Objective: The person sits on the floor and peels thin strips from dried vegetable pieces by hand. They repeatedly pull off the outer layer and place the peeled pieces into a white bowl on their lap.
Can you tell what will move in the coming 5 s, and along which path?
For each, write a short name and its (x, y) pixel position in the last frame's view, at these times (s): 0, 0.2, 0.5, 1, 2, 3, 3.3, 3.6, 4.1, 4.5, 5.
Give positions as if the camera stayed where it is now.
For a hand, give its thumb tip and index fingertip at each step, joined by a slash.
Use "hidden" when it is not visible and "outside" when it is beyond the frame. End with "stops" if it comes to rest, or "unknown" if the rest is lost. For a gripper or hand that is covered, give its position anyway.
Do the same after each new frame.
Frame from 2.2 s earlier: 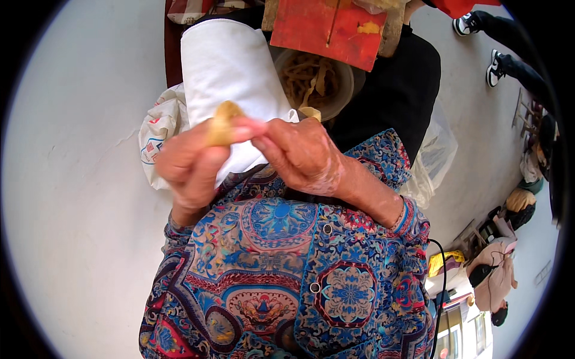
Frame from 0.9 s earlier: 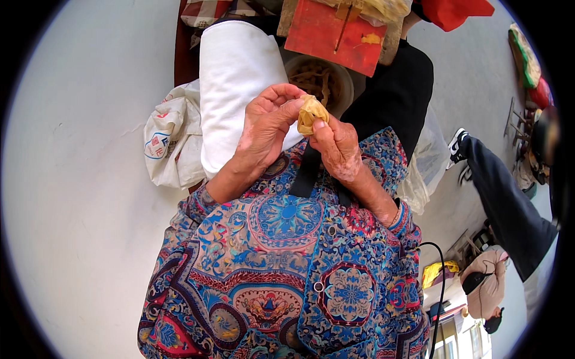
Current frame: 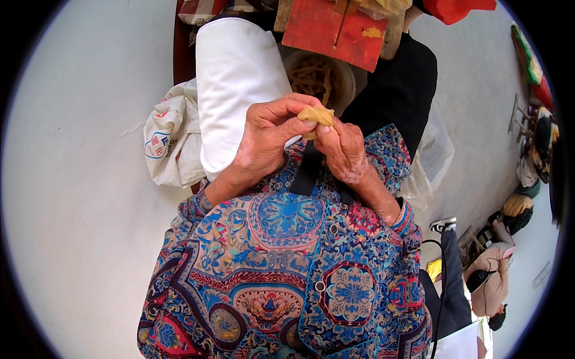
long yellow tofu skin strip: (316, 118) (318, 118) (314, 120) (306, 123) (304, 139) (327, 139) (314, 164) (306, 106) (342, 33) (348, 30) (334, 93)
left hand: (312, 124)/(318, 112) (314, 122)/(314, 102) (307, 121)/(308, 101) (304, 121)/(305, 105) (294, 138)/(295, 149) (311, 144)/(326, 131) (290, 168)/(290, 164) (281, 105)/(277, 107) (325, 26)/(321, 28) (329, 20)/(323, 20) (304, 74)/(311, 58)
right hand: (318, 130)/(317, 124) (319, 133)/(317, 125) (314, 138)/(314, 128) (309, 132)/(323, 134) (311, 158)/(330, 143) (333, 146)/(342, 149) (331, 171)/(341, 169) (328, 115)/(339, 119) (357, 41)/(365, 50) (359, 39)/(361, 44) (343, 101)/(350, 107)

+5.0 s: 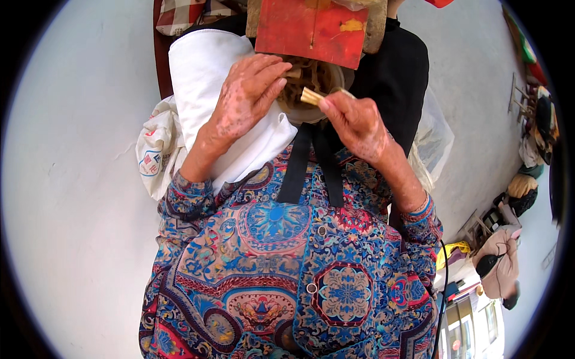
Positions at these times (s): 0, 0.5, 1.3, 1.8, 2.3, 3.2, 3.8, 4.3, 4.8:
long yellow tofu skin strip: (313, 97) (329, 127) (317, 126) (185, 138) (247, 82) (301, 101) (313, 99) (305, 110) (304, 113)
left hand: (281, 80)/(286, 63) (285, 163)/(291, 153) (258, 168)/(264, 158) (147, 132)/(144, 152) (247, 94)/(260, 70) (293, 130)/(312, 107) (288, 138)/(310, 117) (285, 109)/(285, 88) (294, 123)/(298, 104)
right hand: (323, 104)/(331, 109) (295, 165)/(308, 161) (272, 170)/(285, 161) (227, 157)/(248, 147) (261, 103)/(266, 101) (305, 108)/(294, 122) (314, 108)/(298, 114) (310, 112)/(297, 115) (300, 129)/(299, 127)

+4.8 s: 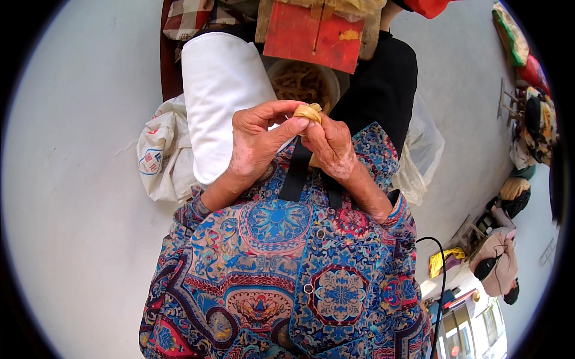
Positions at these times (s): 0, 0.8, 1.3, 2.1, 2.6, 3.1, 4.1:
long yellow tofu skin strip: (308, 113) (298, 134) (302, 127) (306, 142) (300, 134) (302, 157) (323, 34)
left hand: (299, 121)/(302, 105) (288, 129)/(293, 112) (295, 134)/(297, 138) (287, 146)/(301, 130) (290, 149)/(301, 114) (283, 156)/(284, 153) (305, 22)/(298, 25)
right hand: (303, 129)/(303, 126) (297, 146)/(296, 131) (300, 133)/(311, 127) (319, 153)/(324, 134) (320, 141)/(320, 138) (317, 162)/(323, 160) (337, 42)/(342, 49)

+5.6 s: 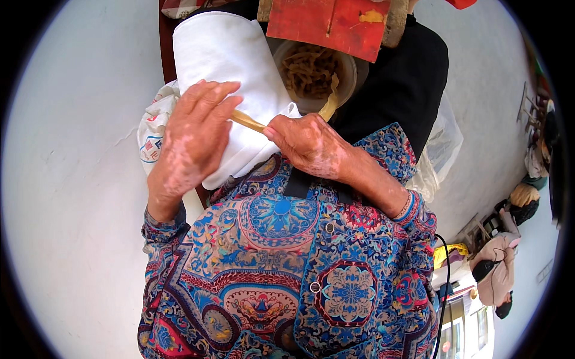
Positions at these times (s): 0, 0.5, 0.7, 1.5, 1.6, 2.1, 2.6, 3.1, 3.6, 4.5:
long yellow tofu skin strip: (250, 122) (253, 172) (212, 167) (294, 98) (295, 94) (307, 95) (293, 109) (296, 107) (293, 129) (302, 130)
left hand: (229, 120)/(240, 96) (238, 181)/(222, 175) (169, 164)/(179, 176) (285, 123)/(296, 108) (290, 123)/(298, 108) (282, 123)/(280, 113) (278, 105)/(287, 96) (291, 121)/(291, 97) (271, 130)/(283, 98) (293, 133)/(305, 139)
right hand: (266, 135)/(279, 132) (267, 172)/(283, 165) (246, 176)/(259, 166) (292, 118)/(295, 126) (295, 112)/(296, 127) (313, 105)/(300, 119) (296, 130)/(298, 127) (297, 133)/(302, 132) (297, 141)/(295, 140) (307, 139)/(316, 133)

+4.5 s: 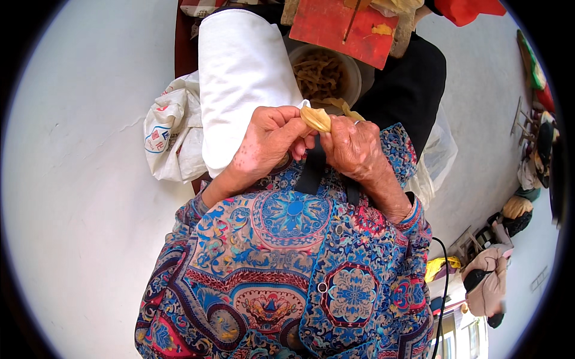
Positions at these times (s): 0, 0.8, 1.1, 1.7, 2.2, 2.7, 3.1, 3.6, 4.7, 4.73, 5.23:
long yellow tofu skin strip: (316, 119) (314, 143) (314, 137) (336, 140) (322, 135) (342, 43) (356, 27) (363, 33) (278, 125) (274, 123) (289, 131)
left hand: (309, 121)/(318, 128) (292, 143)/(290, 154) (288, 140)/(292, 136) (328, 147)/(337, 134) (294, 138)/(298, 133) (327, 35)/(323, 44) (340, 17)/(333, 23) (314, 26)/(310, 28) (260, 116)/(265, 112) (251, 113)/(257, 108) (275, 137)/(273, 132)
right hand: (320, 130)/(330, 123) (333, 157)/(341, 143) (336, 149)/(340, 146) (344, 145)/(347, 143) (348, 146)/(350, 143) (362, 53)/(366, 60) (373, 39)/(370, 42) (374, 41)/(376, 52) (305, 140)/(317, 138) (302, 138)/(316, 137) (295, 137)/(311, 137)

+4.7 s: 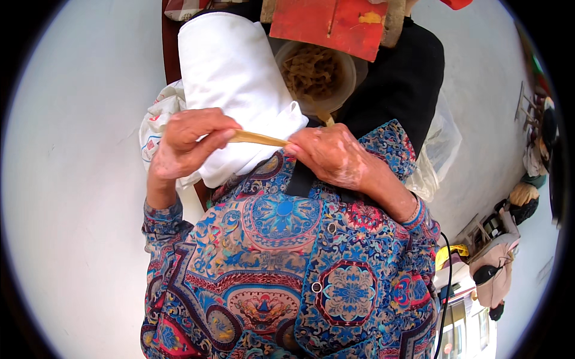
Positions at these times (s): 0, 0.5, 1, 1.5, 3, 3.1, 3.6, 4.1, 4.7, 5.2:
long yellow tofu skin strip: (259, 139) (275, 144) (182, 124) (285, 93) (299, 98) (298, 97) (300, 113) (311, 112) (307, 134) (304, 133)
left hand: (236, 132)/(241, 127) (263, 151)/(259, 147) (133, 127)/(153, 128) (283, 115)/(290, 98) (292, 106)/(296, 92) (293, 104)/(295, 89) (284, 114)/(289, 87) (299, 120)/(295, 103) (293, 137)/(295, 142) (268, 145)/(263, 144)
right hand: (288, 151)/(303, 148) (281, 150)/(298, 147) (236, 130)/(249, 125) (290, 113)/(287, 109) (298, 122)/(302, 118) (299, 123)/(301, 117) (304, 129)/(307, 122) (314, 123)/(321, 116) (308, 151)/(320, 124) (333, 140)/(337, 135)

